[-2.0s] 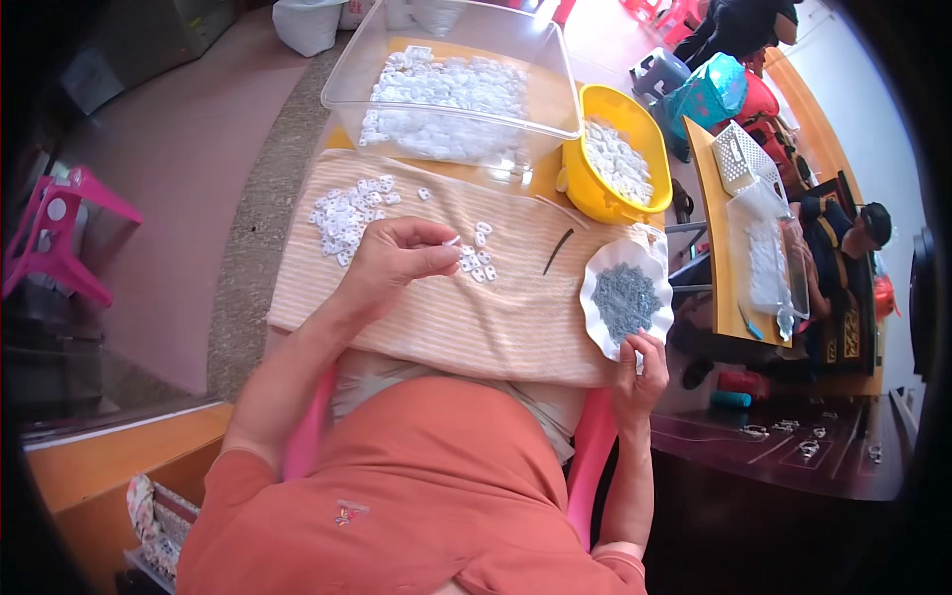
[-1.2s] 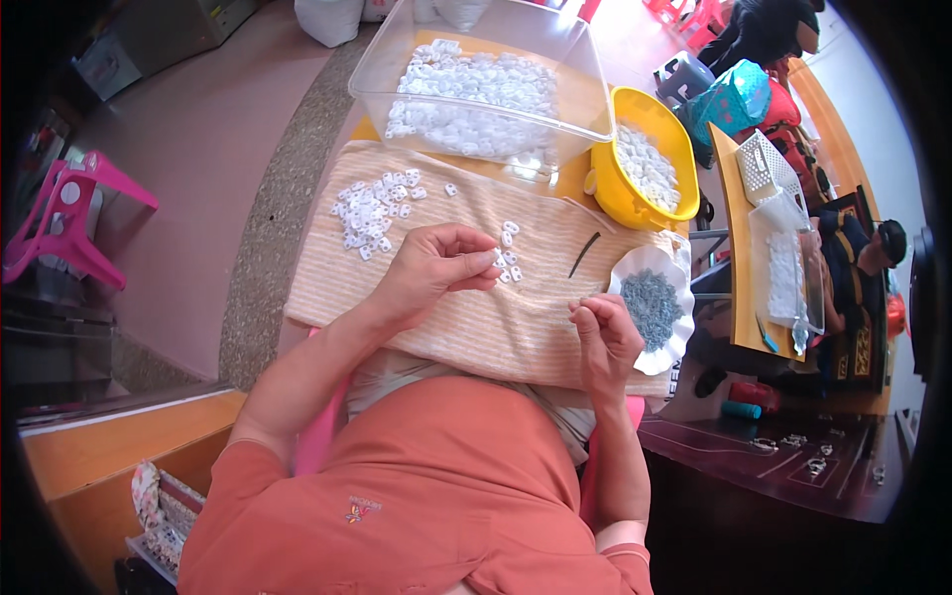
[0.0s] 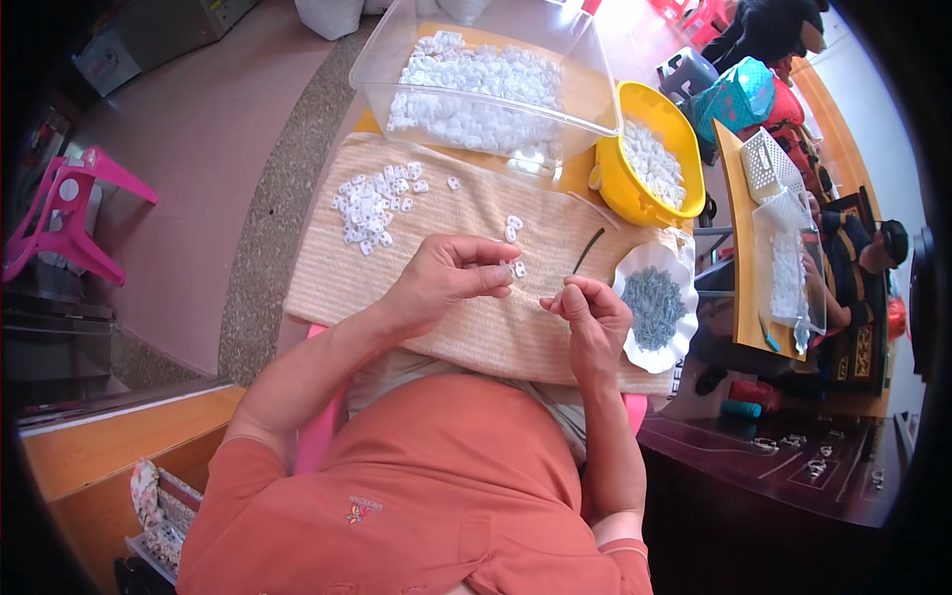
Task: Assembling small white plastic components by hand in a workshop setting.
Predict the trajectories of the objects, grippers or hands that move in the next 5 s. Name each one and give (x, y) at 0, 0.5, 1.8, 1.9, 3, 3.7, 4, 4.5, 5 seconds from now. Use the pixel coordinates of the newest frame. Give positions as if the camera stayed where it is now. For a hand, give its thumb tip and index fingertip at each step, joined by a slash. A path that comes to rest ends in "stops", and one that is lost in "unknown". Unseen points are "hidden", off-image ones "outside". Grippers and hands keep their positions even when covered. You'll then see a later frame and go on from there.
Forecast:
small white plastic base piece: (512, 266) (522, 290) (523, 294) (523, 295) (519, 298) (523, 295) (524, 295) (526, 293) (514, 266)
tiny gray metal spring: (562, 289) (530, 288) (529, 294) (529, 294) (524, 296) (528, 294) (529, 293) (532, 291) hidden
left hand: (504, 269)/(514, 255) (516, 293)/(528, 281) (519, 299)/(529, 285) (519, 299)/(529, 286) (518, 303)/(528, 292) (518, 298)/(529, 289) (520, 300)/(532, 291) (522, 296)/(532, 287) (506, 272)/(516, 260)
right hand: (567, 286)/(563, 282) (539, 287)/(531, 283) (544, 292)/(528, 291) (543, 292)/(529, 291) (531, 292)/(524, 297) (539, 292)/(529, 292) (537, 291)/(528, 294) (537, 291)/(532, 289) (542, 240)/(540, 236)

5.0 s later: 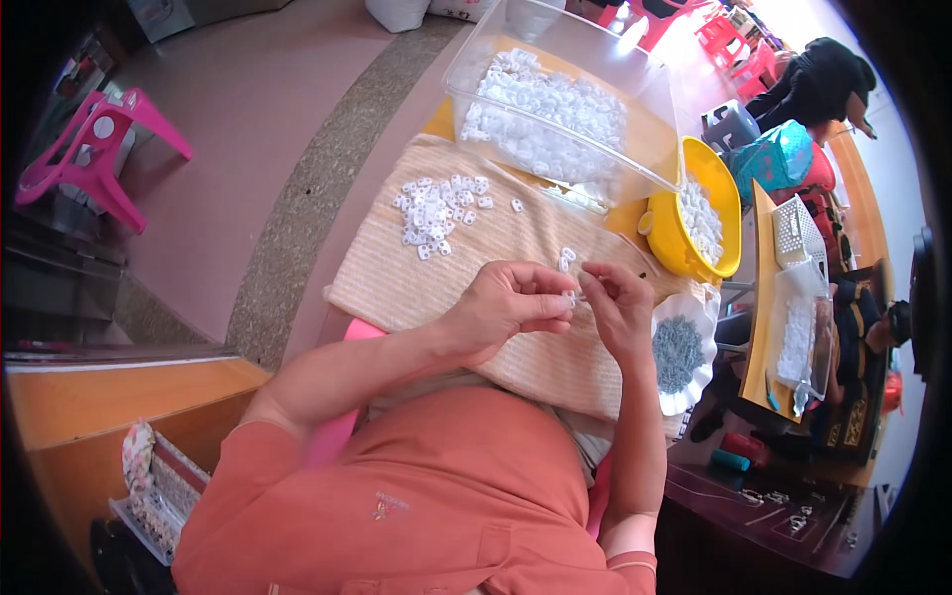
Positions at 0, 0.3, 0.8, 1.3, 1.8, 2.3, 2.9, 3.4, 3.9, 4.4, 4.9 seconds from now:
small white plastic base piece: (570, 297) (541, 246) (539, 249) (543, 255) (545, 265) (551, 273) (552, 274) (552, 275) (553, 281) (555, 288) (554, 295)
small white plastic cover piece: (564, 265) (564, 265) (571, 271) (579, 277) (586, 283) (583, 291) stops
left hand: (563, 302)/(572, 292) (532, 252)/(539, 239) (534, 252)/(540, 242) (537, 257)/(542, 247) (542, 267)/(547, 259) (545, 274)/(550, 266) (546, 275)/(552, 268) (548, 276)/(553, 269) (549, 283)/(554, 274) (550, 289)/(554, 281) (550, 295)/(558, 287)
right hand: (591, 275)/(588, 271) (587, 268)/(580, 250) (570, 277)/(570, 265) (573, 282)/(577, 275) (590, 295)/(591, 279) (588, 300)/(586, 288) (598, 300)/(596, 290) (598, 299)/(598, 288) (592, 297)/(597, 288) (591, 304)/(592, 293) (589, 304)/(589, 285)

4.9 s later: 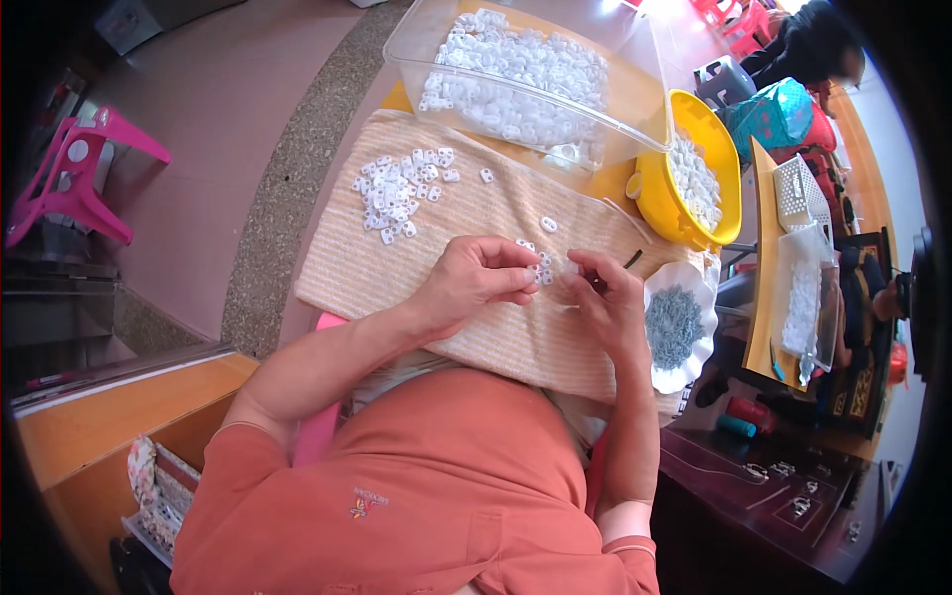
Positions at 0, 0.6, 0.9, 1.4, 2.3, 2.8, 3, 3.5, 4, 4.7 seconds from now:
small white plastic base piece: (533, 272) (541, 281) (544, 286) (543, 291) (547, 294) (552, 300) (553, 303) (552, 314) (616, 275) hidden
small white plastic cover piece: (570, 268) (564, 282) (562, 284) (560, 289) (555, 293) (558, 300) (558, 304) (553, 314) (618, 275) hidden
left hand: (528, 273)/(537, 263) (533, 283)/(543, 272) (536, 288)/(545, 279) (537, 292)/(547, 283) (541, 294)/(548, 286) (540, 295)/(546, 291) (542, 298)/(546, 294) (543, 311)/(536, 312) (549, 293)/(550, 292) (510, 232)/(508, 228)
right hand: (574, 278)/(574, 257) (561, 294)/(561, 269) (562, 296)/(561, 269) (559, 301)/(559, 274) (550, 305)/(552, 278) (554, 308)/(555, 280) (552, 313)/(553, 287) (538, 324)/(545, 297) (614, 279)/(619, 272) (568, 236)/(568, 222)

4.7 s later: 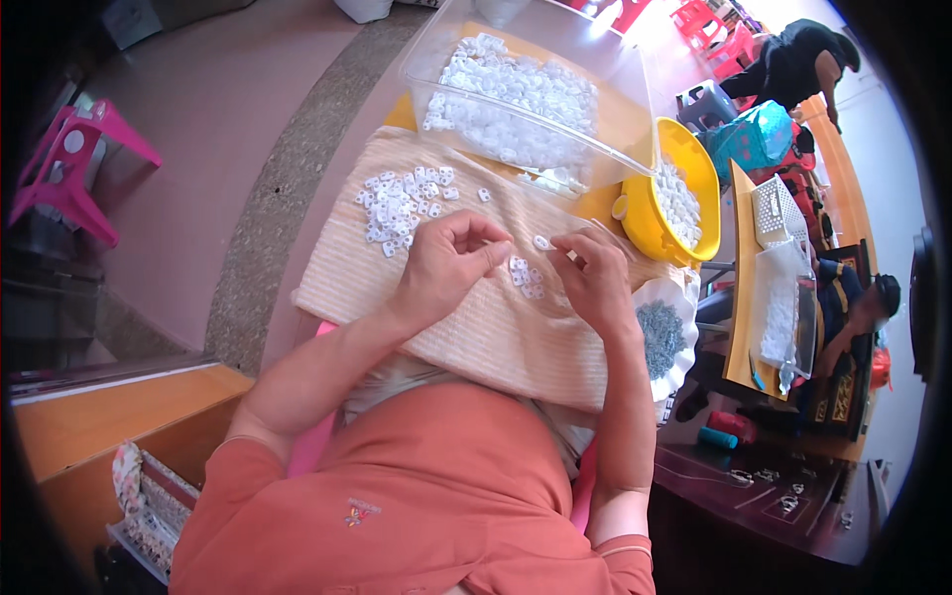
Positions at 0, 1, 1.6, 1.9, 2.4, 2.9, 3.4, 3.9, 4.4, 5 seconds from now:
small white plastic base piece: hidden hidden hidden hidden hidden hidden hidden (518, 272) (530, 280) (537, 308)
tiny gray metal spring: hidden hidden hidden hidden hidden hidden hidden hidden (619, 350) (544, 308)
left hand: (507, 248)/(505, 245) (428, 206)/(418, 208) (443, 193)/(438, 185) (458, 207)/(459, 191) (482, 229)/(487, 213) (497, 257)/(503, 245) (501, 262)/(506, 251) (512, 275)/(517, 264) (522, 287)/(529, 276) (530, 308)/(539, 299)
right hand: (558, 253)/(558, 241) (623, 334)/(623, 327) (669, 354)/(672, 345) (648, 365)/(654, 353) (623, 370)/(637, 361) (630, 364)/(637, 355) (627, 361)/(634, 355) (618, 368)/(626, 365) (616, 357)/(621, 355) (554, 310)/(543, 307)

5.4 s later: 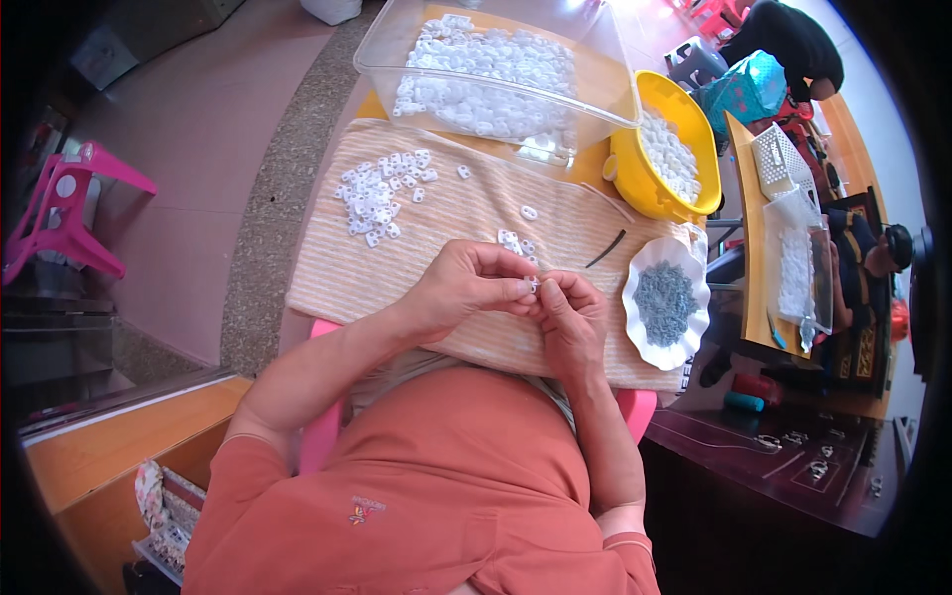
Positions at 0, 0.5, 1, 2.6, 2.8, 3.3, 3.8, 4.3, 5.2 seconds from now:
small white plastic base piece: (531, 284) (531, 285) (531, 285) (518, 264) (506, 247) (504, 240) (499, 232) (504, 238) (516, 251)
small white plastic cover piece: (528, 213) (528, 213) (528, 213) (528, 213) (528, 213) (528, 213) (529, 212) (549, 235) (544, 260)
left hand: (524, 284)/(536, 275) (525, 286)/(536, 274) (524, 287)/(536, 278) (513, 270)/(522, 260) (502, 249)/(511, 239) (498, 243)/(506, 231) (493, 235)/(500, 224) (498, 241)/(505, 230) (506, 253)/(514, 242)
right hand: (549, 283)/(538, 280) (547, 284)/(536, 279) (542, 284)/(532, 280) (551, 272)/(544, 261) (553, 268)/(552, 256) (542, 261)/(542, 249) (537, 216)/(543, 208) (554, 236)/(552, 225) (546, 269)/(548, 252)

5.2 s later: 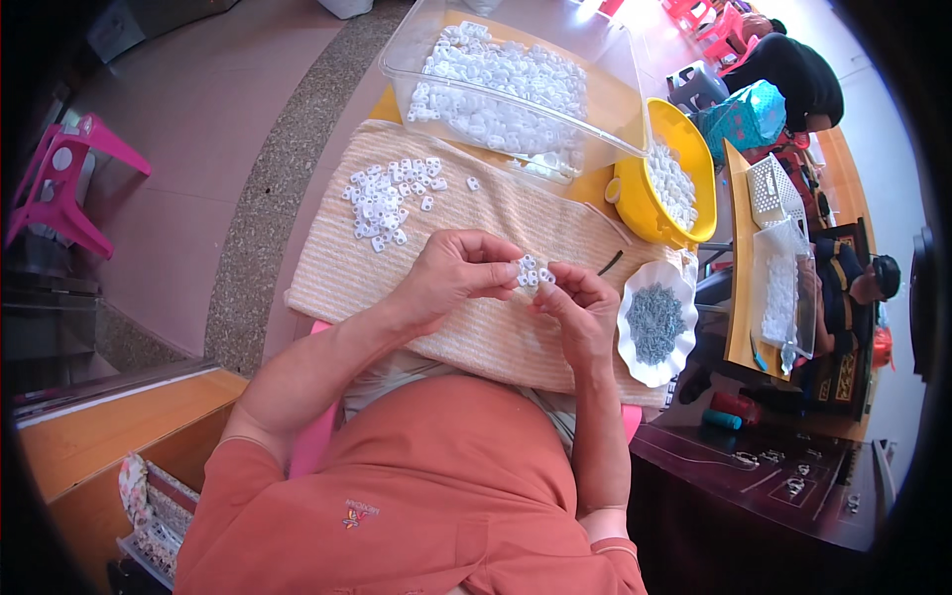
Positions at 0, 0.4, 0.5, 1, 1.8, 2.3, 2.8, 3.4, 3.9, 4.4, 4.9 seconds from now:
small white plastic base piece: (521, 266) (524, 273) (525, 275) (531, 277) (531, 281) (529, 285) (529, 287) (528, 290) stops
small white plastic cover piece: (546, 277) (544, 282) (544, 284) (544, 280) (545, 281) (549, 284) (549, 285) (547, 288) (547, 291) (541, 294) (538, 297)
left hand: (511, 268)/(519, 257) (514, 272)/(521, 262) (515, 273)/(522, 263) (518, 280)/(527, 268) (519, 282)/(528, 275) (521, 287)/(529, 277) (523, 289)/(530, 280) (522, 293)/(529, 283) stops
right hand: (547, 285)/(548, 268) (545, 290)/(543, 271) (544, 292)/(541, 274) (547, 291)/(546, 268) (545, 292)/(546, 270) (549, 294)/(548, 270) (549, 295)/(547, 272) (550, 297)/(546, 275) (551, 297)/(546, 277) (547, 301)/(540, 279) (537, 307)/(537, 279)

